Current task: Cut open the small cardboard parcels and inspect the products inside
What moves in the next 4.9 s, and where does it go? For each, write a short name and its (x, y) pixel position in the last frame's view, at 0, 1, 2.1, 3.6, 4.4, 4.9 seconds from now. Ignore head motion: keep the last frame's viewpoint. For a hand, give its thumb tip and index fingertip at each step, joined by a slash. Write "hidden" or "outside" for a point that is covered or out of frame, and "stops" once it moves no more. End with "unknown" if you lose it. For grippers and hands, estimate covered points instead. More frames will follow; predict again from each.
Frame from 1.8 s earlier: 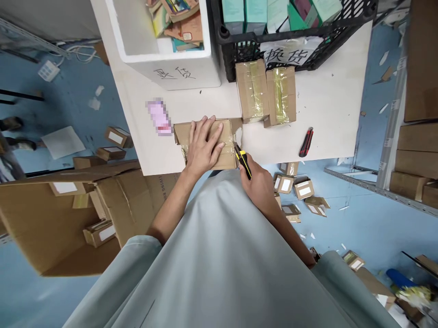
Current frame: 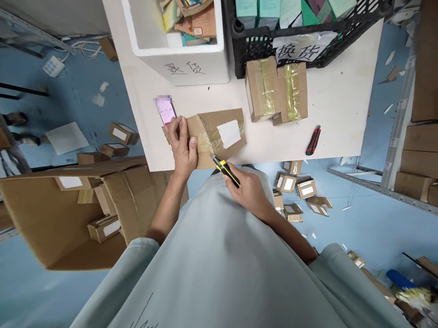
long taped cardboard parcel with white labels: (207, 138) (208, 138) (228, 143) (224, 142) (225, 141) (230, 139)
yellow and black utility knife: (227, 170) (229, 170) (264, 148) (210, 144) (250, 137) (277, 137)
left hand: (195, 140)/(187, 116) (192, 139)/(186, 116) (196, 143)/(197, 134) (209, 166)/(203, 142) (208, 164)/(203, 144) (216, 161)/(207, 143)
right hand: (226, 174)/(222, 163) (228, 174)/(224, 167) (261, 148)/(263, 151) (210, 149)/(215, 143) (239, 140)/(241, 143) (278, 140)/(276, 138)

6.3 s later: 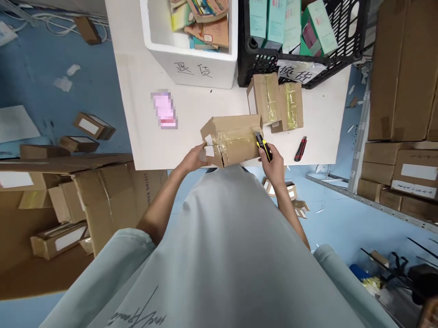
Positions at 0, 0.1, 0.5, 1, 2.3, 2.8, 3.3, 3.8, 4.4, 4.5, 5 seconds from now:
long taped cardboard parcel with white labels: (233, 139) (231, 139) (218, 140) (218, 145) (217, 144) (217, 144) (219, 148) (219, 151) (216, 147) (217, 146) (220, 146)
yellow and black utility knife: (264, 146) (259, 146) (241, 148) (220, 158) (254, 157) (251, 151) (249, 156) (250, 163) (252, 150) (257, 146) (270, 147)
left hand: (211, 163)/(208, 142) (214, 158)/(209, 137) (197, 131)/(194, 116) (196, 134)/(198, 124) (200, 145)/(194, 117) (198, 145)/(191, 117) (202, 140)/(199, 122) (196, 142)/(194, 128) (193, 141)/(190, 126) (194, 139)/(189, 124) (198, 136)/(198, 119)
right hand: (260, 147)/(259, 145) (257, 148)/(256, 144) (239, 151)/(241, 145) (215, 159)/(219, 159) (247, 160)/(251, 156) (251, 155)/(252, 149) (251, 164)/(252, 153) (255, 173)/(251, 167) (251, 152)/(248, 144) (256, 149)/(254, 142) (248, 148)/(248, 126)

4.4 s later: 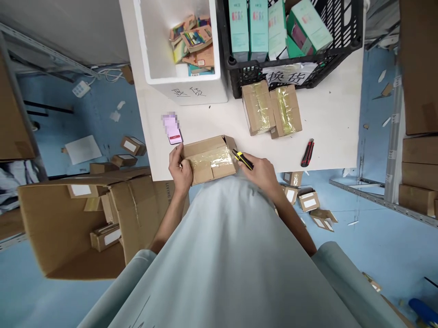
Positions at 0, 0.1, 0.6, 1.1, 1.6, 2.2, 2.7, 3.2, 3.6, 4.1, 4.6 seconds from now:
long taped cardboard parcel with white labels: (209, 159) (210, 157) (214, 156) (215, 158) (217, 156) (220, 162) (217, 160) (213, 156) (227, 155) (210, 159) (198, 154)
yellow and black utility knife: (242, 159) (252, 154) (267, 154) stops
left hand: (186, 156)/(183, 142) (186, 154)/(183, 140) (191, 151)/(190, 135) (193, 153)/(193, 136) (194, 150)/(192, 135) (197, 156)/(199, 141) (198, 156)/(198, 141) (183, 149)/(188, 148) (205, 156)/(209, 156) (188, 149)/(199, 153) (180, 160)/(188, 160)
right hand: (241, 161)/(240, 154) (250, 158)/(250, 150) (243, 157)/(241, 136) (250, 149)/(237, 132) (237, 178)/(231, 154) (236, 186)/(236, 167) (240, 175)/(246, 167) (235, 167)/(260, 142) (239, 158)/(257, 139) (249, 158)/(260, 143) unknown

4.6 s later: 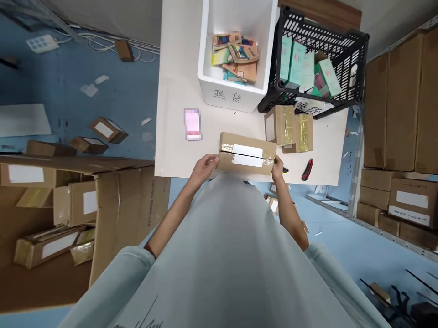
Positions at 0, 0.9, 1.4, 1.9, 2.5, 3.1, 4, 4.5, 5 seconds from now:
long taped cardboard parcel with white labels: (247, 154) (262, 161) (265, 154) (260, 158) (325, 191) stops
white book with illustrated cover: hidden hidden (252, 161) (242, 158) (255, 145) (279, 115) (273, 125) (287, 98) (284, 119)
left hand: (221, 157)/(218, 158) (227, 171)/(217, 153) (230, 165)/(220, 149) (234, 162)/(237, 142) (226, 137)/(225, 129) (257, 133)/(250, 132) (250, 101)/(243, 96) (285, 142)/(277, 137) (238, 122)/(235, 125)

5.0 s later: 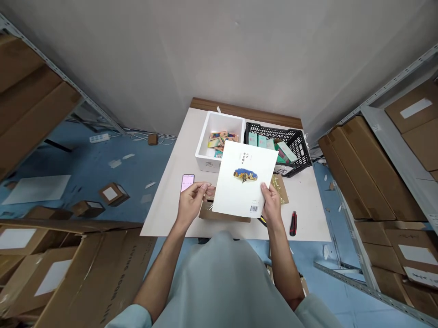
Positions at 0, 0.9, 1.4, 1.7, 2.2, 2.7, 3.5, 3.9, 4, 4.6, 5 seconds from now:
long taped cardboard parcel with white labels: (222, 211) (222, 211) (222, 211) (222, 211) (222, 211) (222, 211) (222, 211) (222, 211) (222, 211) (223, 199) (253, 211)
white book with illustrated cover: (244, 179) (240, 172) (238, 184) (240, 179) (243, 186) (243, 193) (232, 167) (222, 145) stops
left hand: (209, 184)/(211, 185) (240, 201)/(238, 191) (218, 191)/(214, 181) (211, 185)/(211, 183) (212, 185)/(208, 184) (215, 189)/(214, 187) (205, 172)/(206, 170) (190, 167)/(185, 155) (195, 183)/(192, 177) (204, 201)/(203, 196) (225, 203)/(225, 193)
right hand: (262, 183)/(255, 178) (238, 188)/(237, 183) (253, 189)/(250, 183) (254, 190)/(251, 187) (256, 191)/(258, 184) (258, 192)/(258, 191) (252, 175)/(249, 173) (253, 173)/(253, 165) (254, 187)/(255, 185) (250, 203)/(251, 200) (278, 231)/(280, 222)

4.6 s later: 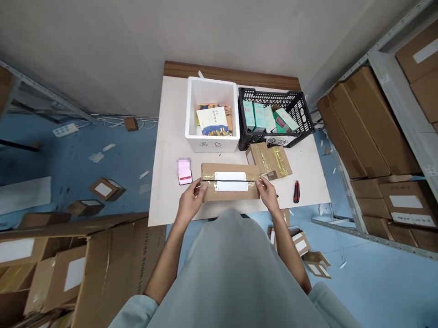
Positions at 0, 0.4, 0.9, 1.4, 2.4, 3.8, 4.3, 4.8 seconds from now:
long taped cardboard parcel with white labels: (230, 182) (266, 190) (347, 241) (347, 243) hidden hidden hidden hidden
small cardboard parcel with yellowish tape: (260, 159) (260, 159) (260, 159) (260, 159) (255, 160) (229, 188) (228, 181) (234, 190)
left hand: (207, 185)/(204, 179) (231, 185)/(229, 174) (325, 219)/(327, 210) (332, 222)/(334, 212) (246, 196)/(241, 187) (217, 195)/(215, 195) (217, 198)/(213, 194) (219, 198)/(216, 192)
right hand: (256, 180)/(256, 177) (290, 204)/(289, 194) (367, 274)/(367, 270) (360, 248)/(359, 245) (252, 175)/(259, 162) (245, 188)/(245, 185) (245, 193)/(244, 186) (253, 188)/(251, 185)

